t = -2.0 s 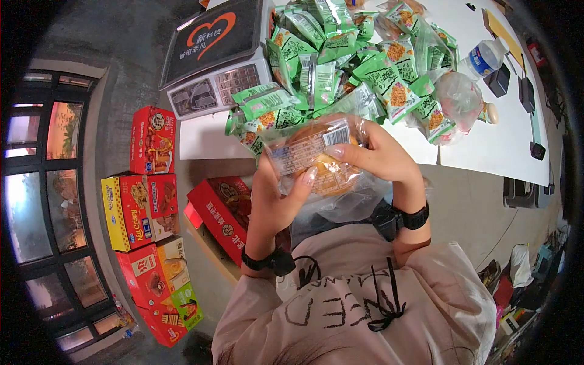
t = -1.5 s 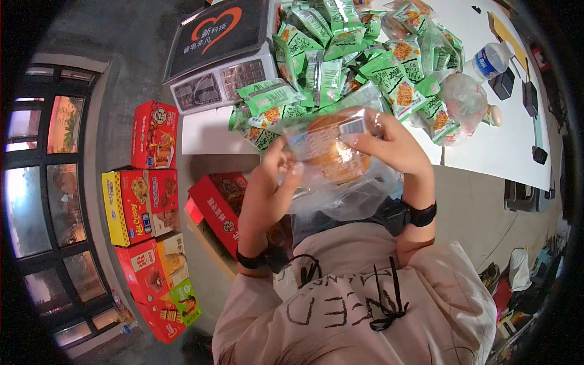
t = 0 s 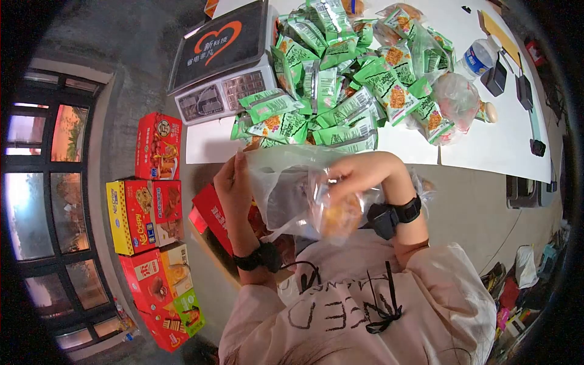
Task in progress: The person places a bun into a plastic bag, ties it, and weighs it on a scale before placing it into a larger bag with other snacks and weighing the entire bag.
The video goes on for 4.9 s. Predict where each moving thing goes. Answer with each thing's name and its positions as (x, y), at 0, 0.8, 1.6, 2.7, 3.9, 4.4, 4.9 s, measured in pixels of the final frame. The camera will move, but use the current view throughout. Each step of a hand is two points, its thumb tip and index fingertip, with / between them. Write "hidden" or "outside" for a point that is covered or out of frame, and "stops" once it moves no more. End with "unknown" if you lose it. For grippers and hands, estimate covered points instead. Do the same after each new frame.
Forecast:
wrapped bun with barcode label: (336, 210) (320, 159) (323, 162) (322, 176) (348, 187) stops
wrapped bun with blue stripe: (387, 32) (387, 32) (387, 32) (384, 32) (339, 102) (308, 149) (317, 154)
translucent plastic bag: (290, 187) (307, 169) (308, 170) (351, 171) (349, 199) stops
left hand: (240, 153)/(248, 150) (282, 172)/(251, 138) (253, 169)/(261, 167) (278, 176)/(275, 160) (296, 196)/(273, 138) (288, 168)/(266, 143) (299, 173)/(287, 154)
right hand: (334, 212)/(327, 207) (318, 147)/(324, 116) (350, 165)/(355, 159) (384, 26)/(391, 26) (401, 70)/(411, 98) (353, 137)/(347, 151) (339, 146)/(328, 124)

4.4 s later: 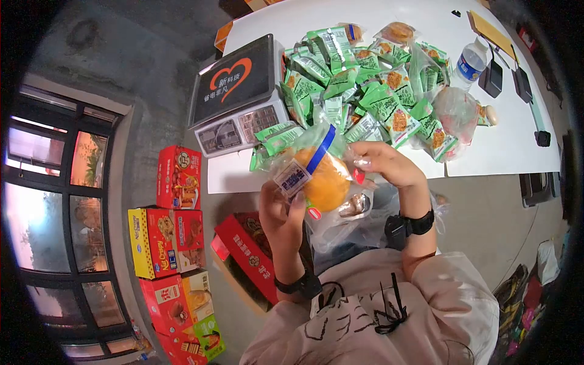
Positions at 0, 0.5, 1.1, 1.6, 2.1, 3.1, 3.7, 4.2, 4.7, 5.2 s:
wrapped bun with blue stripe: (318, 175) (326, 179) (319, 185) (316, 185) (315, 186) (316, 182) (311, 161) (312, 206) (327, 244) (311, 176)
left hand: (301, 193)/(281, 172) (311, 197)/(300, 181) (316, 190)/(294, 173) (310, 190)/(290, 180) (304, 190)/(287, 177) (298, 185)/(289, 175) (305, 186)/(294, 170) (275, 204)/(271, 192) (314, 221)/(316, 212) (260, 196)/(273, 181)
right hand: (355, 161)/(352, 174) (343, 170)/(334, 151) (323, 168)/(323, 158) (321, 171)/(318, 159) (320, 170)/(312, 158) (322, 196)/(312, 155) (317, 163)/(318, 138) (366, 133)/(330, 146) (359, 227)/(344, 228) (328, 182)/(317, 165)

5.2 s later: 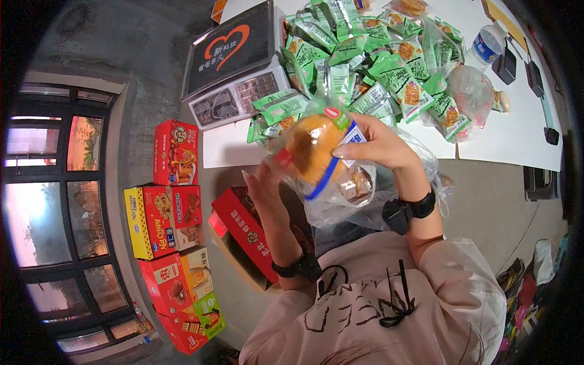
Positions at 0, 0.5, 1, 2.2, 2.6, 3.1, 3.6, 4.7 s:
wrapped bun with barcode label: (354, 184) (354, 184) (354, 184) (354, 184) hidden hidden hidden (363, 172)
wrapped bun with blue stripe: (316, 149) (316, 149) (318, 146) (281, 171) (291, 177) (312, 152) (319, 150) (377, 215)
translucent plastic bag: (360, 190) (360, 190) (360, 190) (360, 190) (360, 190) (360, 190) (360, 190) (357, 168)
left hand: (257, 171)/(272, 154) (308, 166)/(294, 151) (309, 164)/(296, 147) (269, 164)/(285, 136) (263, 176)/(286, 142) (327, 172)/(296, 140) (313, 183)/(301, 148) (314, 182)/(306, 169)
right hand: (336, 155)/(323, 136) (328, 142)/(323, 138) (329, 141)/(328, 138) (348, 178)/(307, 127) (317, 204)/(293, 135) (329, 182)/(317, 119) (340, 172)/(326, 117) (404, 238)/(362, 193)

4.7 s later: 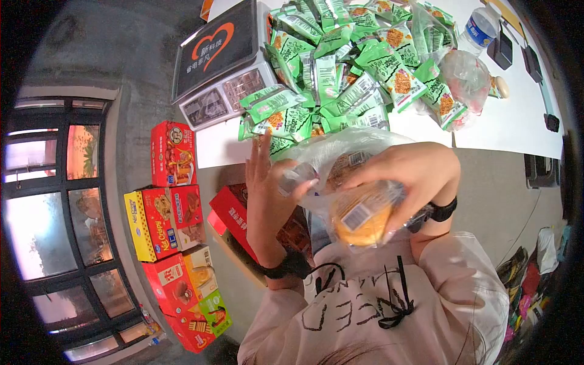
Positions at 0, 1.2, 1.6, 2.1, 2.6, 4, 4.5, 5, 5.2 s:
wrapped bun with barcode label: (349, 168) hidden hidden (285, 206) hidden hidden hidden hidden hidden
wrapped bun with blue stripe: (363, 214) (301, 169) (307, 176) (287, 191) (294, 184) (324, 188) (316, 195) (299, 204) (299, 204)
translucent plastic bag: (342, 164) (317, 161) (300, 172) (285, 197) (303, 189) (343, 177) (333, 184) (311, 205) (320, 214)
left hand: (302, 179)/(293, 166) (206, 194)/(213, 158) (193, 204)/(180, 169) (217, 213)/(208, 168) (274, 210)/(268, 182) (335, 182)/(319, 165) (293, 198)/(272, 183) (270, 194)/(244, 184) (261, 191)/(235, 180)
right hand: (393, 237)/(347, 191) (311, 184)/(295, 150) (314, 188)/(301, 157) (352, 133)/(348, 111) (364, 149)/(370, 144) (409, 135)/(406, 114) (397, 130)/(395, 111) (374, 172)/(367, 155) (380, 186)/(377, 175)

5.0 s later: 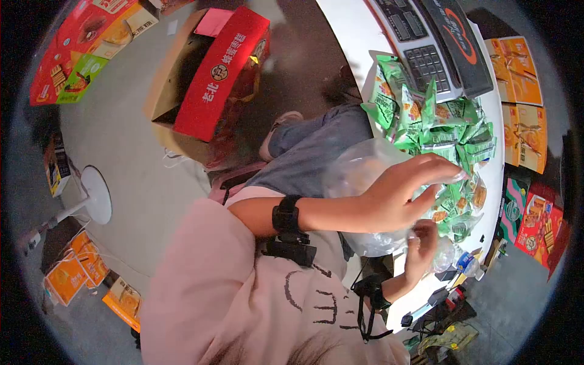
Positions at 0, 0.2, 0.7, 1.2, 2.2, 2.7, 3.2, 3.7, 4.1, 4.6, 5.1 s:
wrapped bun with barcode label: hidden hidden (398, 216) (416, 227) hidden hidden hidden hidden hidden hidden hidden
wrapped bun with blue stripe: (365, 173) (371, 177) (388, 186) (402, 198) (373, 189) (367, 185) hidden hidden hidden hidden hidden
translucent plastic bag: (374, 192) (377, 209) (391, 195) (411, 219) (387, 201) (384, 192) (391, 210) (398, 219) (389, 215) (386, 214) (380, 214)
left hand: (433, 189)/(455, 173) (429, 173)/(450, 150) (405, 127)/(418, 123) (431, 127)/(428, 89) (410, 237)/(419, 232) (404, 238)/(408, 222) (419, 221)/(426, 217) (413, 234)/(403, 243) (398, 245)/(398, 234) (415, 199)/(408, 204) (409, 220)/(403, 223)
right hand: (408, 233)/(418, 224) (394, 238)/(399, 231) (390, 245)/(403, 235) (421, 275)/(422, 279) (420, 265)/(432, 258) (406, 238)/(409, 242) (434, 253)/(425, 258) (453, 237)/(446, 240) (422, 199)/(421, 202) (393, 227)/(427, 196) (398, 215)/(403, 202)

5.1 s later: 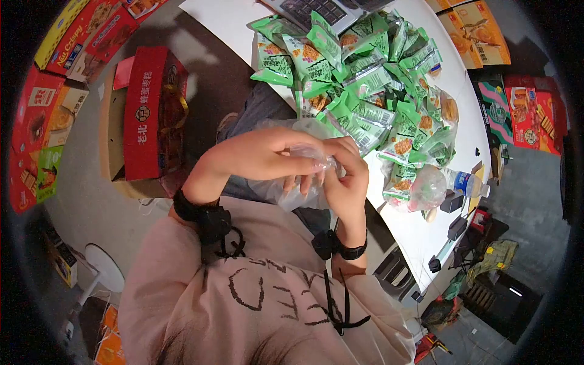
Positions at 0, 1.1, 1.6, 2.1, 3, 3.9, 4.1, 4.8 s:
translucent plastic bag: (292, 173) (299, 179) (297, 178) (300, 172) (287, 156) outside outside outside
left hand: (320, 166)/(324, 172) (323, 141)/(325, 160) (322, 140)/(325, 156) (327, 160)/(326, 170) (294, 115)/(311, 113) (219, 56)/(209, 48) (236, 31)/(215, 32) (232, 38)/(217, 35)
right hand: (324, 165)/(321, 149) (321, 177)/(326, 144) (321, 177)/(319, 161) (308, 179)/(308, 168) (295, 190)/(320, 164) outside outside (313, 10)/outside

